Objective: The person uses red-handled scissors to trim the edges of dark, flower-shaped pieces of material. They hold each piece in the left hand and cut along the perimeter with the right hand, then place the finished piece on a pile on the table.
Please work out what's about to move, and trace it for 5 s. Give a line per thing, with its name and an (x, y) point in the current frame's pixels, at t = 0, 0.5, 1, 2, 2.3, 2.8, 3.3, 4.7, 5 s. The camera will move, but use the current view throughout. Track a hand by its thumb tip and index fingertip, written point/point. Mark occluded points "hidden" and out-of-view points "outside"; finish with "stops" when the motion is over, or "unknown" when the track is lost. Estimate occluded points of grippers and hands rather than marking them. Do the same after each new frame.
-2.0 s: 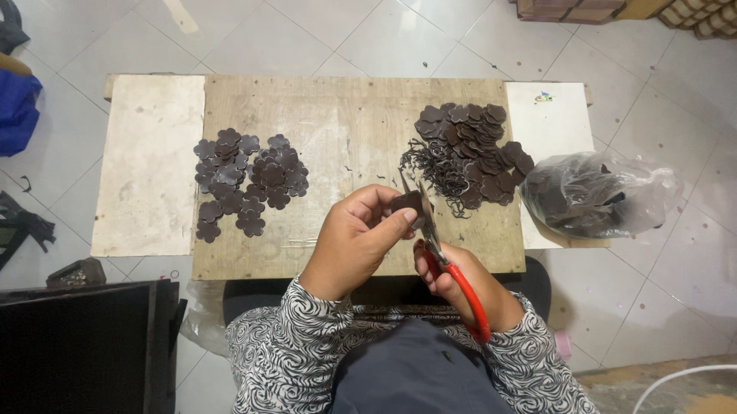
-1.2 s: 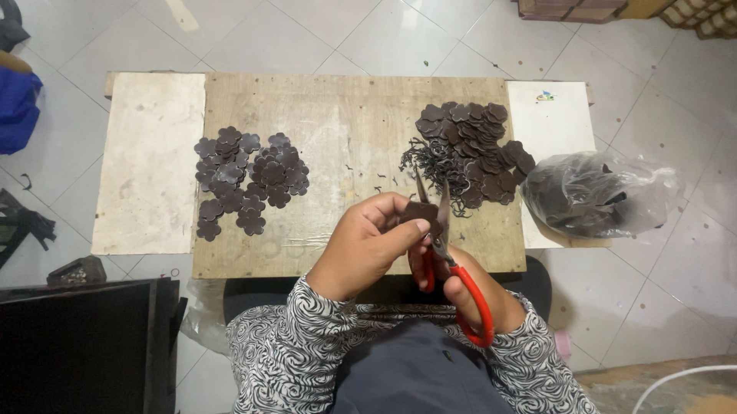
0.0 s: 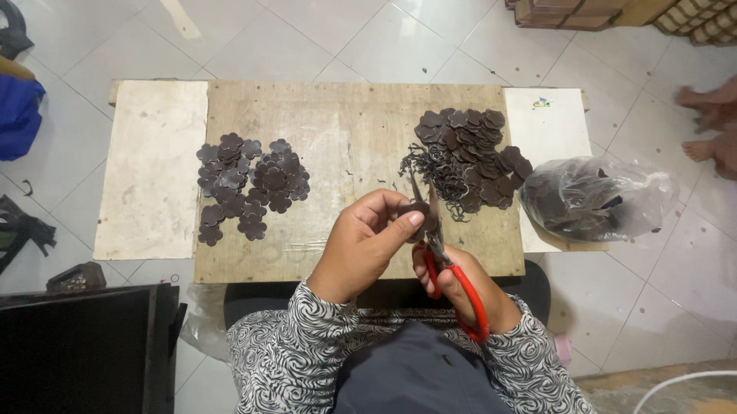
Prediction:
dark brown flower-shaped piece: (416, 217) (410, 212) (411, 216) (419, 211) (412, 211) (408, 209) (402, 206) (396, 201) (396, 201)
left hand: (415, 214)/(418, 215) (412, 212)/(414, 210) (410, 215)/(415, 214) (415, 207)/(416, 207) (409, 208)/(413, 208) (405, 206)/(408, 206) (401, 201)/(403, 199) (401, 203)/(399, 211) (401, 202)/(400, 211)
right hand: (449, 273)/(415, 269) (445, 270)/(424, 271) (441, 276)/(415, 271) (436, 265)/(422, 267) (433, 264)/(426, 271) (431, 264)/(425, 274) (427, 258)/(425, 272) (430, 263)/(425, 273) (425, 256)/(425, 272)

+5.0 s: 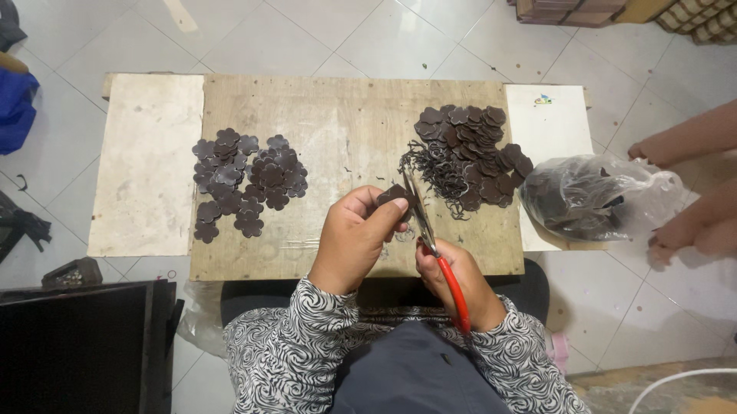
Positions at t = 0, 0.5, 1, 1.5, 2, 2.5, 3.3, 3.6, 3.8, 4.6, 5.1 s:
dark brown flower-shaped piece: (395, 200) (393, 200) (393, 193) (406, 199) (409, 200) (410, 199) (410, 196) stops
right hand: (424, 257)/(424, 272) (426, 256)/(424, 275) (429, 263)/(414, 265) (426, 273)/(410, 265) (425, 273)/(413, 263) (432, 271)/(410, 266) (435, 271)/(414, 266) (433, 269)/(416, 268) (433, 268)/(417, 267) (430, 270)/(426, 272) (428, 270)/(419, 273)

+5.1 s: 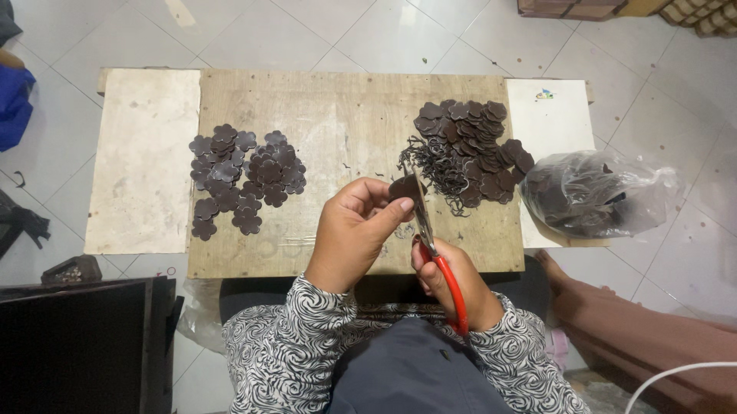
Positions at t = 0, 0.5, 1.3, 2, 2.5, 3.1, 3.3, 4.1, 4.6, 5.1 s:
dark brown flower-shaped piece: (404, 191) (412, 195) (417, 213) (414, 209) (416, 215) (419, 217) (421, 217) (415, 214) (412, 212) (397, 206)
left hand: (405, 204)/(402, 198) (413, 206)/(409, 201) (417, 218)/(417, 216) (411, 211)/(413, 206) (414, 212)/(417, 210) (416, 216)/(418, 216) (418, 217)/(419, 217) (411, 212)/(411, 215) (407, 209)/(405, 212) (395, 203)/(399, 201)
right hand: (426, 268)/(418, 271) (431, 271)/(416, 265) (443, 277)/(416, 271) (440, 276)/(414, 272) (448, 280)/(413, 273) (439, 274)/(416, 270) (436, 270)/(417, 268) (432, 271)/(417, 268) (429, 269)/(416, 268) (433, 265)/(412, 267)

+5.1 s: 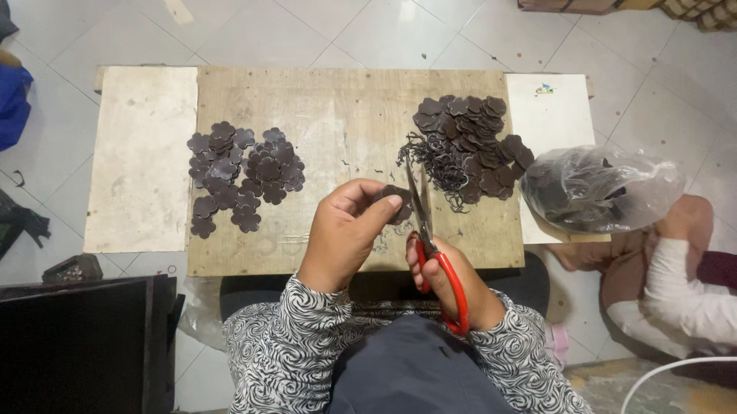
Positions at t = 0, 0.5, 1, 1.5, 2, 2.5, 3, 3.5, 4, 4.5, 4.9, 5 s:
left hand: (393, 201)/(397, 198) (393, 203)/(394, 209) (393, 202)/(395, 207) (394, 200)/(396, 195) (397, 208)/(401, 203) (400, 211)/(398, 206) (400, 212)/(400, 205) (395, 210)/(387, 194) (395, 207)/(381, 187) stops
right hand: (431, 262)/(411, 264) (424, 268)/(409, 267) (423, 264)/(420, 275) (430, 258)/(413, 262) (426, 271)/(407, 268) (426, 272)/(410, 272) (427, 273)/(419, 277) (428, 275)/(422, 278) (428, 274)/(422, 279) (425, 276)/(414, 274) (426, 276)/(421, 274) (427, 276)/(421, 275)

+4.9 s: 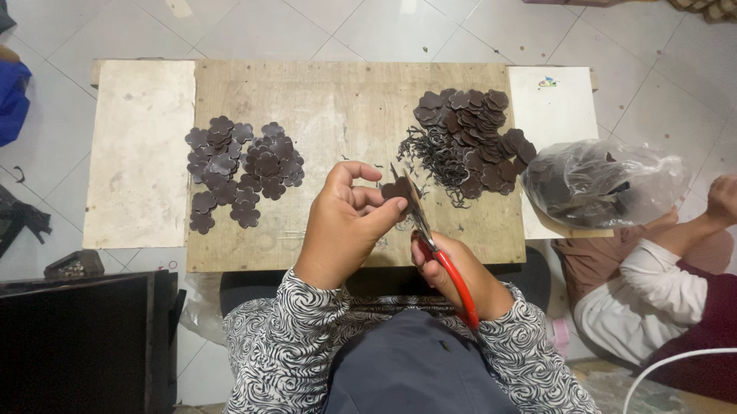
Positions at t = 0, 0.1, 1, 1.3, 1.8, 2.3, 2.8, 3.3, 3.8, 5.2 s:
dark brown flower-shaped piece: (396, 193) (396, 193) (402, 196) (407, 201) (404, 197) (412, 206) (412, 207) (410, 202) (419, 194) (409, 205)
left hand: (400, 203)/(379, 178) (399, 202)/(378, 178) (404, 205)/(396, 196) (407, 209)/(402, 203) (405, 202)/(405, 195) (410, 209)/(410, 209) (408, 214)/(410, 211) (414, 212)/(415, 205) (422, 207)/(419, 196) (409, 211)/(411, 209)
right hand: (428, 268)/(422, 267) (429, 268)/(423, 268) (432, 271)/(412, 264) (433, 275)/(409, 265) (438, 275)/(404, 263) (442, 275)/(398, 256) (449, 275)/(401, 248) (435, 272)/(401, 251) (443, 268)/(408, 243) (442, 281)/(407, 260)

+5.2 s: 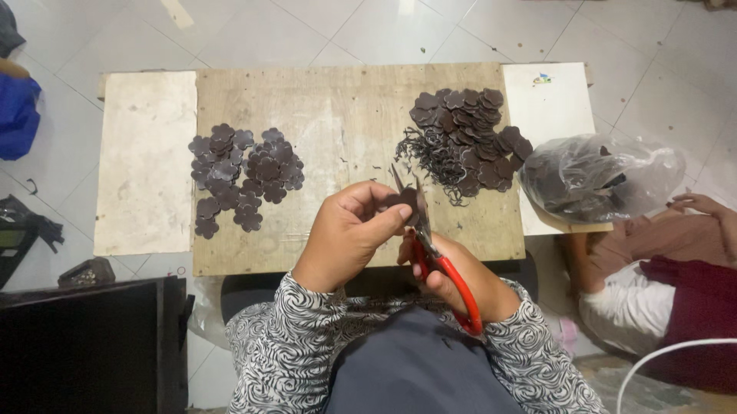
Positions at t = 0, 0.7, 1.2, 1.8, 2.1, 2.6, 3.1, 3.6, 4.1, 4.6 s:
left hand: (402, 211)/(405, 209) (401, 210)/(403, 208) (402, 211)/(403, 209) (401, 213)/(402, 212) (400, 213)/(400, 213) (401, 212)/(404, 211) (399, 215)/(402, 216) (403, 215)/(407, 220) (409, 218)/(410, 222) (405, 212)/(406, 208)

